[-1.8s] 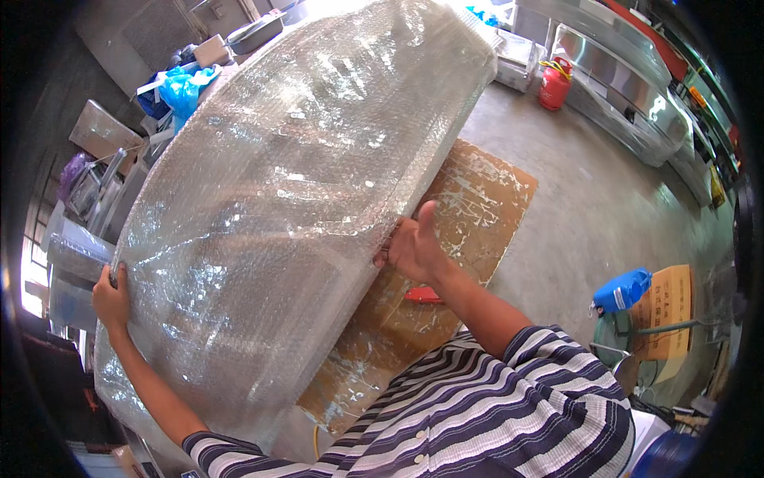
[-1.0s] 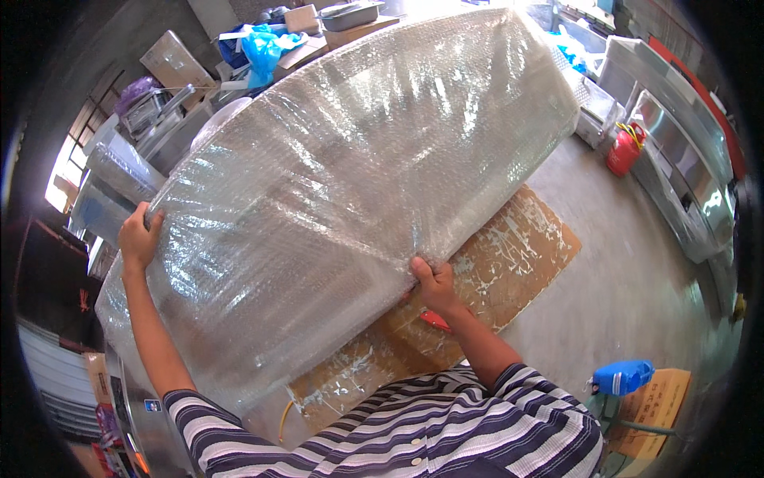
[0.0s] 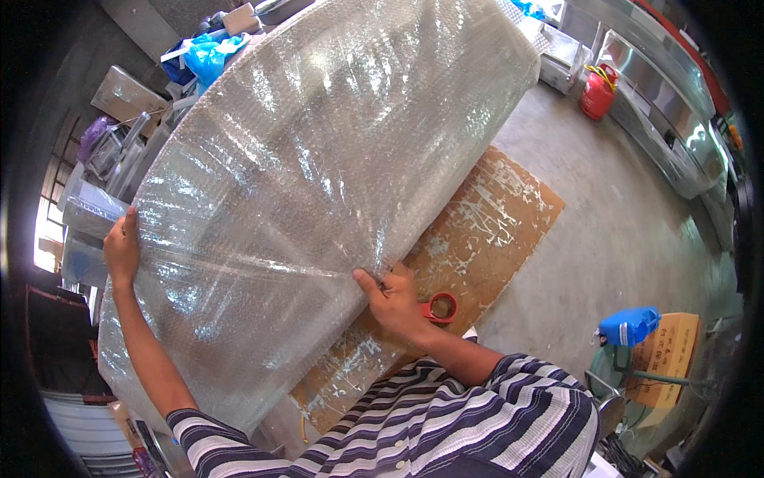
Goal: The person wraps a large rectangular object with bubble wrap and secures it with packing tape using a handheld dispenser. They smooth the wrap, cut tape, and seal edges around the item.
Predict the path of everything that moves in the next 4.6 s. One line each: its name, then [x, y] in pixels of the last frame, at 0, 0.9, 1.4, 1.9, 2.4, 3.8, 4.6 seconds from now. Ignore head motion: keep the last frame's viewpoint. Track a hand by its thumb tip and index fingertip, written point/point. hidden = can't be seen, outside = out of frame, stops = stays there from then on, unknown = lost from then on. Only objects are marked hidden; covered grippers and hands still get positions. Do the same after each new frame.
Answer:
large bubble-wrapped rectangular panel: [304, 197] [283, 200] [294, 200] [298, 193] [296, 202] stops
left hand: [131, 207]/[130, 231] [102, 325]/[105, 334] [100, 318]/[96, 313] [352, 307]/[327, 275] [344, 296]/[336, 278] [344, 306]/[347, 286] [368, 288]/[350, 278]
right hand: [359, 275]/[363, 268] [367, 273]/[369, 269] [360, 273]/[361, 266] [361, 272]/[359, 264] [359, 272]/[360, 266] [385, 263]/[378, 258] [384, 262]/[379, 255]

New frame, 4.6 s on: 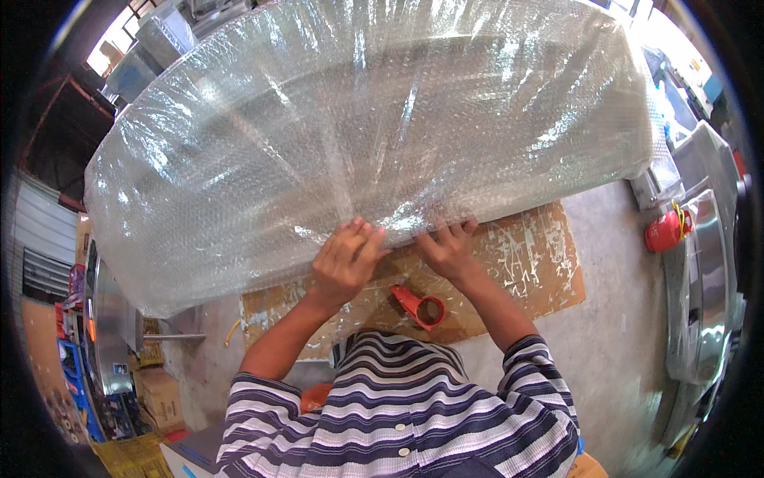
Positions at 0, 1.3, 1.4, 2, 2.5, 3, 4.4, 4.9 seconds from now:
large bubble-wrapped rectangular panel: [368, 129] [372, 122] [370, 120] [373, 122] [377, 112] [371, 120] [341, 151] [316, 153]
red packing tape dispenser: [420, 307] [420, 307] [420, 307] [420, 307] [420, 307] [420, 307] [419, 321] [427, 336]
left hand: [386, 249]/[377, 229] [382, 240]/[379, 224] [383, 241]/[379, 223] [382, 244]/[382, 229] [267, 13]/[251, 5] outside/[265, 13] outside outside/[264, 11]
right hand: [414, 235]/[415, 225] [429, 222]/[425, 214] [429, 221]/[426, 213] [426, 226]/[417, 214] [424, 222]/[417, 212] [424, 230]/[421, 213] [419, 333]/[429, 320] [439, 331]/[441, 314]

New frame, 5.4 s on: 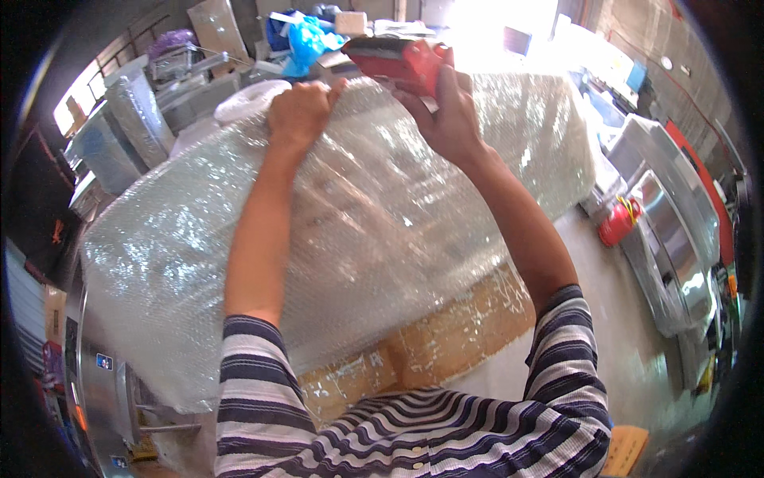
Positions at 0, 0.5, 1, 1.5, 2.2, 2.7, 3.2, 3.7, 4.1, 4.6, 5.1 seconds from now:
large bubble-wrapped rectangular panel: [358, 227] [338, 225] [334, 224] [333, 222] [333, 222] [333, 222] [333, 222] [333, 222] [333, 222] [333, 222] [340, 223]
red packing tape dispenser: [403, 65] [334, 52] [332, 59] [334, 59] [331, 59] [332, 59] [330, 57] [332, 58] [336, 56] [335, 55] [346, 48]
left hand: [346, 84]/[316, 100] [341, 86]/[314, 105] [320, 79]/[304, 99] [311, 32]/[316, 31] [310, 34]/[311, 45] [306, 27]/[308, 35] [302, 31]/[300, 38] [292, 28]/[290, 32] [294, 28]/[292, 29] [269, 5]/[275, 18] [307, 107]/[283, 119]
right hand: [396, 98]/[424, 73] [336, 71]/[356, 54] [341, 78]/[356, 61] [344, 81]/[358, 60] [346, 80]/[360, 60] [345, 80]/[362, 66] [343, 78]/[360, 63] [341, 79]/[358, 70] [343, 75]/[360, 71] [344, 77]/[363, 70] [347, 70]/[368, 65]

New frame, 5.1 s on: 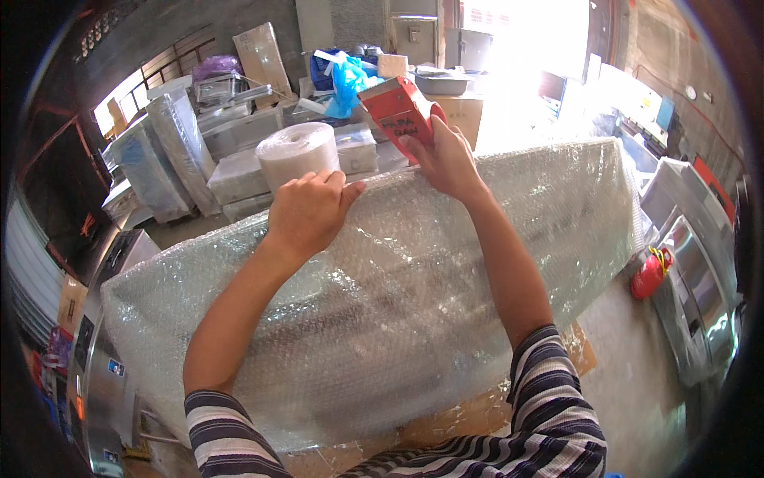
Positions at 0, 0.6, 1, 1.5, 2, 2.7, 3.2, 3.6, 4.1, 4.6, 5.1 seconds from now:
large bubble-wrapped rectangular panel: [384, 299] [392, 309] [388, 311] [382, 313] [387, 302] [395, 292] [404, 295] [402, 301] [420, 295] [425, 270] [417, 292]
red packing tape dispenser: [402, 116] [499, 261] [483, 334] [477, 325] [473, 326] [493, 376] [481, 404] [477, 408] [474, 415] [460, 403] [461, 408]
left hand: [361, 185]/[333, 192] [374, 200]/[336, 205] [372, 203]/[335, 204] [378, 209]/[339, 206] [368, 190]/[333, 189] [361, 167]/[329, 173] [356, 165]/[321, 171] [352, 165]/[316, 172] [340, 169]/[321, 165] [312, 156]/[306, 145] [340, 162]/[323, 161]
right hand: [402, 141]/[424, 135] [502, 283]/[495, 278] [488, 339]/[482, 349] [475, 308]/[473, 328] [471, 310]/[467, 334] [493, 366]/[488, 384] [485, 403]/[470, 419] [482, 410]/[469, 425] [480, 416]/[462, 420] [465, 404]/[457, 411] [466, 411]/[461, 415]

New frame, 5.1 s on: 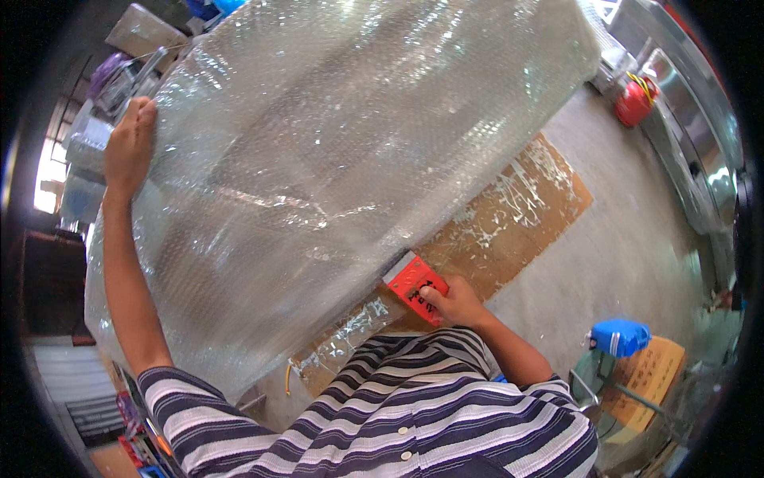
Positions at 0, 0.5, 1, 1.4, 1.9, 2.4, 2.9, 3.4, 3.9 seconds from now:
large bubble-wrapped rectangular panel: [316, 167] [310, 157] [316, 163] [312, 169] [299, 177] [303, 174] [309, 166] [314, 167] [303, 178]
red packing tape dispenser: [417, 287] [419, 282] [416, 286] [428, 305] [439, 321] [430, 311] [435, 313] [429, 307] [429, 312]
left hand: [147, 103]/[148, 107] [168, 92]/[158, 99] [169, 74]/[163, 81] [160, 75]/[156, 75] [157, 76]/[153, 74] [161, 75]/[156, 72] [162, 76]/[159, 75] [161, 75]/[158, 75] [156, 78]/[152, 74]
right hand: [419, 291]/[423, 294] [421, 287]/[422, 287] [421, 292]/[421, 288] [432, 308]/[431, 304] [442, 330]/[443, 312] [433, 318]/[437, 309] [436, 320]/[437, 308] [431, 316]/[431, 300] [431, 322]/[432, 307]

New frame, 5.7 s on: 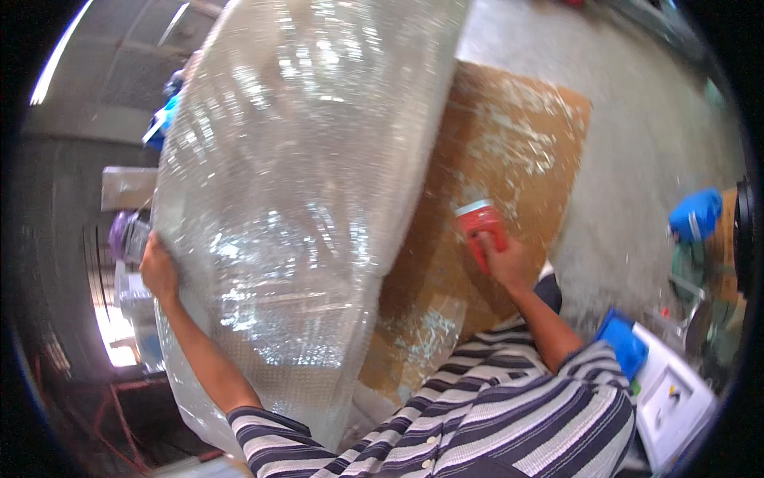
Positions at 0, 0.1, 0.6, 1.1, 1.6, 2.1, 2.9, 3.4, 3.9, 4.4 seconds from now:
large bubble-wrapped rectangular panel: [292, 209] [289, 230] [266, 297] [287, 290] [280, 350] [263, 363] [254, 403] [247, 423] stops
red packing tape dispenser: [482, 232] [504, 148] [128, 198] [150, 197] [158, 171] [153, 164] [104, 213] [149, 359] [156, 353] [168, 338]
left hand: [150, 241]/[152, 243] [154, 246]/[161, 249] [164, 236]/[176, 243] [170, 321]/[151, 320] [302, 459]/[304, 460] [311, 464]/[307, 462] [320, 462]/[322, 456] [318, 467]/[315, 457] [337, 468]/[330, 457] [340, 467]/[323, 461]
right hand: [474, 238]/[486, 236] [488, 167]/[497, 145] [142, 211]/[140, 183] [152, 196]/[160, 171] [160, 167]/[164, 146] [154, 164]/[163, 140] [113, 224]/[109, 199] [158, 364]/[155, 349] [157, 360]/[156, 340] [156, 345]/[155, 327]

